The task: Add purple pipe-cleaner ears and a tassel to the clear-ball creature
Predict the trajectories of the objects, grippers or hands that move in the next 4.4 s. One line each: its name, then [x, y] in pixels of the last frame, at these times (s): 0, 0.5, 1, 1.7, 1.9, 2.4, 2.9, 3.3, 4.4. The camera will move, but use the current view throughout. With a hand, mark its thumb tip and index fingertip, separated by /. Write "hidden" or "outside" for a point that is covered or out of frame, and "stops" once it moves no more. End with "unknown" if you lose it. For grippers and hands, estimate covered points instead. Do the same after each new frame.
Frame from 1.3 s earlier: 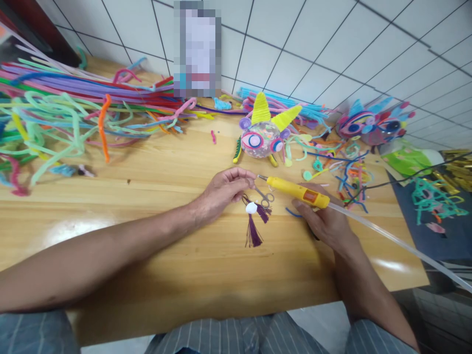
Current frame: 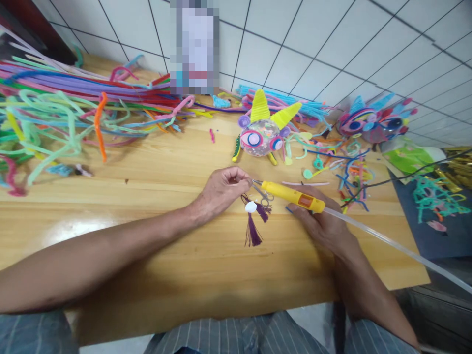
yellow hot glue gun: [296, 197] [296, 197] [325, 198] [346, 208] [349, 210] [346, 208] [343, 208] [343, 208] [337, 207]
left hand: [252, 183]/[249, 186] [248, 182]/[247, 184] [231, 146]/[231, 150] [240, 142]/[243, 145] [241, 142]/[244, 145] [246, 142]/[246, 145] [249, 146]/[249, 145] [249, 145]/[247, 143] [250, 144]/[252, 140]
right hand: [292, 205]/[287, 190] [292, 205]/[286, 189] [309, 205]/[305, 196] [321, 216]/[317, 203] [321, 217]/[318, 203] [320, 217]/[317, 204] [318, 217]/[316, 203] [319, 217]/[316, 203] [314, 217]/[312, 202]

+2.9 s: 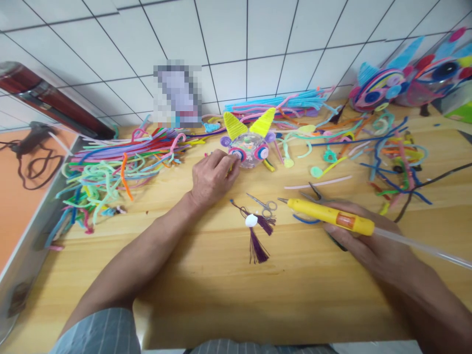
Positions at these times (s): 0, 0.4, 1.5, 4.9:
yellow hot glue gun: [332, 215] [331, 215] [329, 214] outside
right hand: [328, 225]/[318, 208] [329, 225]/[318, 208] [324, 225]/[315, 207] [422, 244]/[418, 237]

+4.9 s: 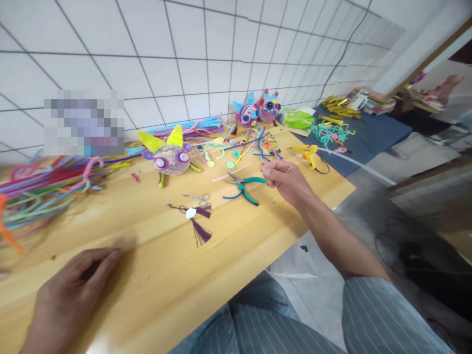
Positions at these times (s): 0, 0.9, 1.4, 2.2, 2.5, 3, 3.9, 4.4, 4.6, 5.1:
yellow hot glue gun: [309, 154] [309, 154] [309, 154] [309, 154] [309, 154] [309, 154] [304, 149] [256, 169] [226, 181] [223, 187]
small white bead: hidden [195, 198] [192, 199] [198, 204] [194, 202] [195, 204] [187, 193] [182, 189] [180, 188] [192, 183]
right hand: [261, 173]/[263, 173] [204, 195]/[190, 198] [201, 199]/[188, 198] [204, 202]/[203, 206] [219, 189]/[220, 186] [292, 184]/[296, 184] [297, 154]/[300, 155] unknown

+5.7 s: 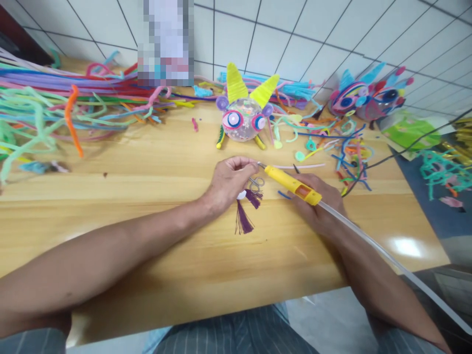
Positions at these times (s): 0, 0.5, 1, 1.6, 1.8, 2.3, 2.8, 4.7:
yellow hot glue gun: [294, 185] [294, 185] [294, 185] [295, 185] [295, 185] [301, 184] [319, 180] [428, 184]
small white bead: [258, 163] [259, 163] [259, 164] [260, 164] [260, 164] [262, 163] [269, 160] [259, 159]
right hand: [293, 192]/[288, 180] [293, 193]/[287, 180] [294, 193]/[288, 181] [294, 192]/[289, 182] [294, 193]/[288, 182] [298, 191]/[293, 179] [305, 189]/[300, 184] unknown

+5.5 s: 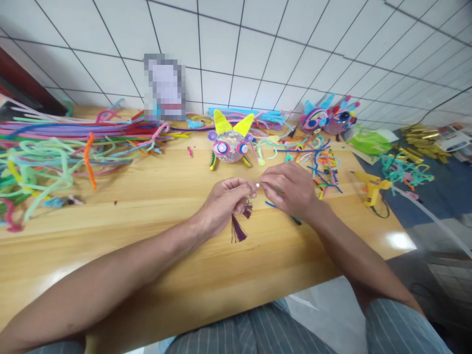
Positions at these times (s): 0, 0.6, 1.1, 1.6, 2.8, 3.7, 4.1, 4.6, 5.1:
small white bead: [257, 185] [259, 190] [252, 152] [245, 150] hidden hidden hidden hidden hidden
left hand: [258, 187]/[252, 194] [259, 193]/[255, 199] [238, 173]/[237, 178] [231, 165]/[229, 171] [249, 153]/[221, 120] [250, 150]/[223, 120] stops
right hand: [263, 184]/[258, 185] [263, 189]/[260, 193] [256, 155]/[254, 157] [249, 150]/[247, 152] stops

